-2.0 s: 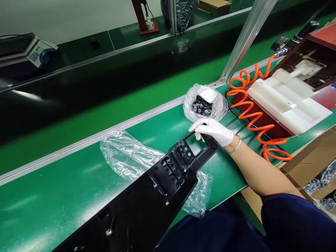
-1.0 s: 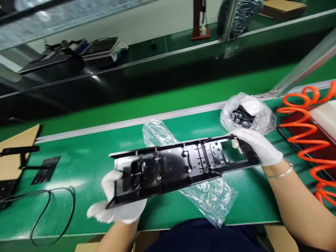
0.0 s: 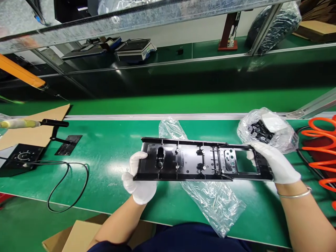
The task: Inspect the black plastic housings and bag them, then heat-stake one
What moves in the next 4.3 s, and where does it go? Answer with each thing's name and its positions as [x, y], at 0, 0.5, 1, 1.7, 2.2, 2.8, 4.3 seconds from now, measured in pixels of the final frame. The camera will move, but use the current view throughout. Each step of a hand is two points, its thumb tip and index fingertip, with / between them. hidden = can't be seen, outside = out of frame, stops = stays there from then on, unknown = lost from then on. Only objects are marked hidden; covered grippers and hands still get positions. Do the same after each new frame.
long black plastic housing: [202, 160] [199, 163] [200, 163] [201, 162] [208, 164] [211, 168] [208, 171]
left hand: [121, 175]/[145, 157] [126, 170]/[144, 155] [128, 166]/[143, 158] [129, 165]/[139, 159] [134, 154]/[142, 156] [139, 151]/[141, 157] [139, 143]/[154, 147]
right hand: [249, 143]/[246, 150] [254, 144]/[248, 149] [255, 144]/[250, 150] [261, 146]/[255, 151] [281, 153]/[255, 151] [293, 161]/[258, 152] unknown

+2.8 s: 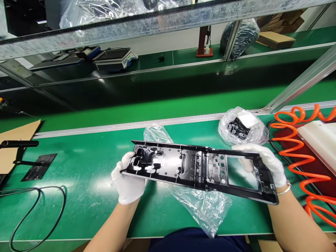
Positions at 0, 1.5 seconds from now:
left hand: [121, 162]/[125, 169] [122, 154]/[138, 156]

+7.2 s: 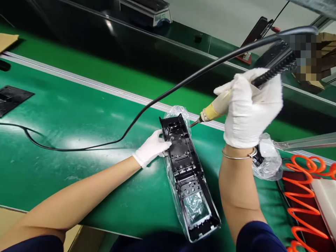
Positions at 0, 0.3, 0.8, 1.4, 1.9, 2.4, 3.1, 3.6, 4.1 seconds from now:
long black plastic housing: [186, 172] [184, 166] [185, 164] [185, 165] [186, 166] [185, 165] [186, 164] [178, 166] [175, 167]
yellow-handled soldering iron: [227, 100] [219, 104] [204, 102] [204, 104] [207, 112] [211, 108] [210, 107] [221, 102] [223, 102]
left hand: [176, 143]/[167, 132] [177, 142]/[173, 137] [176, 142]/[171, 139] [175, 142]/[172, 139] [175, 141]/[171, 139] [174, 141]/[169, 140] [175, 142]/[171, 136] [167, 131]/[166, 137] [168, 132]/[165, 140]
right hand: [243, 63]/[227, 67] [233, 70]/[220, 75] [212, 75]/[211, 90] [213, 81]/[211, 91] [213, 86]/[205, 103] [223, 84]/[209, 98] [229, 80]/[213, 92] [245, 76]/[226, 94] [240, 82]/[230, 95]

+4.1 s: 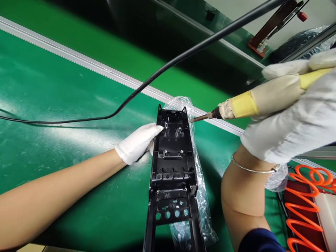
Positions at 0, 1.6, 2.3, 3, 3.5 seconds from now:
long black plastic housing: [173, 175] [180, 173] [182, 161] stops
yellow-handled soldering iron: [274, 94] [262, 94] [272, 98] [265, 96] [248, 94]
left hand: [168, 128]/[162, 137] [167, 127]/[168, 132] [173, 138]/[166, 129] [169, 139]/[167, 129] [169, 139]/[167, 129]
right hand: [318, 60]/[319, 80] outside outside/[319, 74] unknown

